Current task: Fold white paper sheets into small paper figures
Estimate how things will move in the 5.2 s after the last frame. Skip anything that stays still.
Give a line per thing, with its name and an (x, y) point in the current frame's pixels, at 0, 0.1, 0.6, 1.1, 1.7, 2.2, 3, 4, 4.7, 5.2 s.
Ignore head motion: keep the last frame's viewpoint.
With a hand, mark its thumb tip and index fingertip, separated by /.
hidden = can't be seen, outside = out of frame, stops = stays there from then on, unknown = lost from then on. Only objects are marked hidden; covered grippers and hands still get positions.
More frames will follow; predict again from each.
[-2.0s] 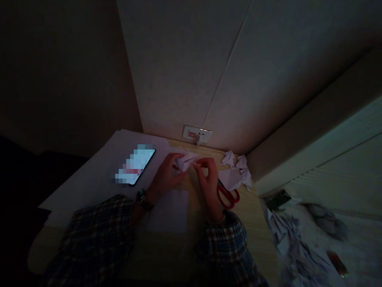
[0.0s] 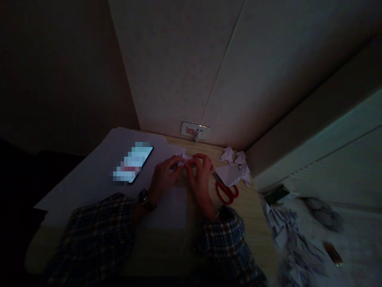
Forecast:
folded white paper frog: (184, 160) (184, 161) (183, 163) (184, 167) (184, 172) (184, 169) (185, 160) stops
left hand: (184, 166)/(186, 163) (185, 166)/(186, 163) (188, 167)/(180, 157) (189, 167)/(180, 171) (190, 169)/(184, 172) (188, 168)/(180, 171) stops
right hand: (187, 165)/(186, 164) (188, 164)/(187, 162) (186, 164)/(188, 168) (186, 164)/(188, 170) (187, 163)/(188, 169) (186, 165)/(187, 170) (186, 165)/(192, 156) (187, 164)/(189, 165) (184, 164)/(188, 169) (182, 167)/(190, 172)

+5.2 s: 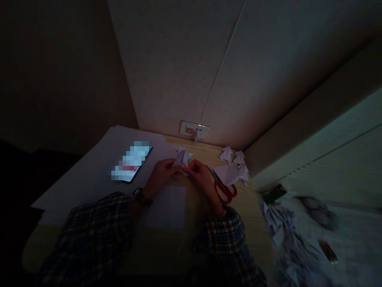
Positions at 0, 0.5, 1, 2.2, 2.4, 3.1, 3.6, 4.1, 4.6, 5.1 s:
folded white paper frog: (182, 160) (183, 160) (184, 160) (183, 158) (182, 158) (183, 163) (183, 163) (182, 169) (181, 184) (178, 185)
left hand: (187, 165)/(180, 169) (184, 165)/(178, 168) (180, 163)/(179, 168) (183, 162)/(179, 169) (184, 165)/(180, 169) (186, 167)/(175, 174) (184, 165)/(181, 173) (186, 165)/(177, 170) (187, 182)/(174, 184) (180, 183)/(174, 186)
right hand: (181, 166)/(189, 172) (183, 167)/(189, 172) (185, 167)/(192, 172) (188, 162)/(189, 160) (187, 163)/(189, 159) (186, 162)/(190, 166) (184, 163)/(190, 170) (184, 166)/(188, 162) (184, 172)/(189, 174) (180, 178)/(185, 178)

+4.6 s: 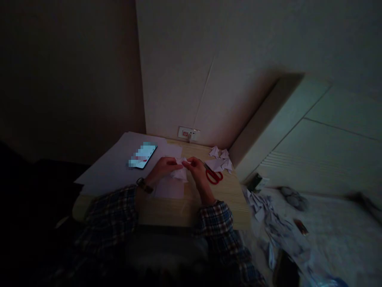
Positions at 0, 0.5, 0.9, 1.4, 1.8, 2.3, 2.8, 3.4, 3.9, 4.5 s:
left hand: (185, 166)/(175, 170) (179, 169)/(174, 174) (175, 173)/(171, 168) (178, 185)/(179, 185) (176, 184)/(178, 184) (176, 182)/(177, 186) (176, 182)/(176, 185) (177, 181)/(177, 183) stops
right hand: (182, 161)/(186, 164) (179, 169)/(182, 169) (182, 170)/(185, 166) (190, 181)/(188, 183) (187, 183)/(183, 181) (185, 183)/(180, 179) (182, 183)/(181, 182) stops

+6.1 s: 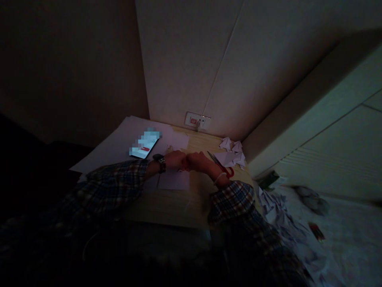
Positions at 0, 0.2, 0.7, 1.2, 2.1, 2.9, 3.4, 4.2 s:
folded white paper frog: hidden hidden (185, 161) (185, 162) (187, 161) (191, 157) (193, 156) (195, 154)
left hand: (181, 169)/(183, 171) (182, 170)/(180, 170) (183, 170)/(181, 162) (183, 170)/(176, 166) (180, 170)/(181, 164) (175, 161)/(174, 164) stops

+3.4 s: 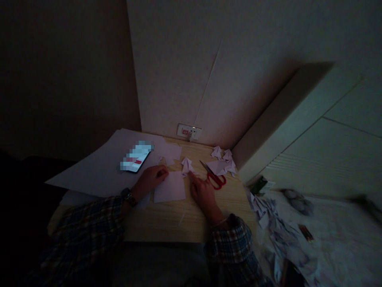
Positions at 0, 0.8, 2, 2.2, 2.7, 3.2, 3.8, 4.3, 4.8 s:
left hand: (168, 174)/(167, 177) (168, 175)/(167, 177) (168, 175)/(168, 177) (168, 175)/(168, 177) (168, 175)/(167, 177) (168, 175)/(168, 177) (164, 168)/(163, 171) stops
right hand: (193, 184)/(189, 173) (194, 187)/(190, 175) (194, 186)/(190, 184) (195, 186)/(190, 177) (195, 184)/(191, 173) (195, 184)/(193, 173) (194, 183)/(189, 172) (194, 183)/(189, 170) (194, 181)/(191, 181)

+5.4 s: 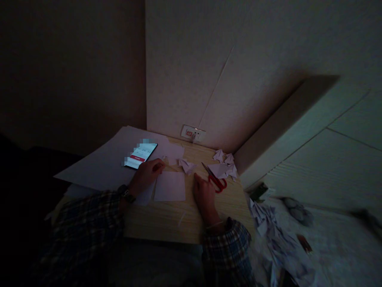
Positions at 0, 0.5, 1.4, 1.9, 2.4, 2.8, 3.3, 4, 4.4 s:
folded white paper frog: (186, 166) (183, 165) (191, 166) (191, 164) (191, 164) (191, 164) (188, 150) (194, 154) (201, 150)
left hand: (165, 167)/(163, 170) (165, 168)/(165, 171) (167, 171)/(166, 174) (167, 171)/(166, 175) (167, 172)/(166, 174) (166, 172)/(166, 175) (165, 172)/(166, 176) stops
right hand: (198, 182)/(194, 176) (192, 173)/(188, 170) (190, 189)/(190, 174) (190, 187)/(190, 173) (190, 185)/(189, 175) (197, 178)/(196, 171) (196, 163)/(192, 156) (202, 158)/(199, 155) (207, 155)/(204, 155)

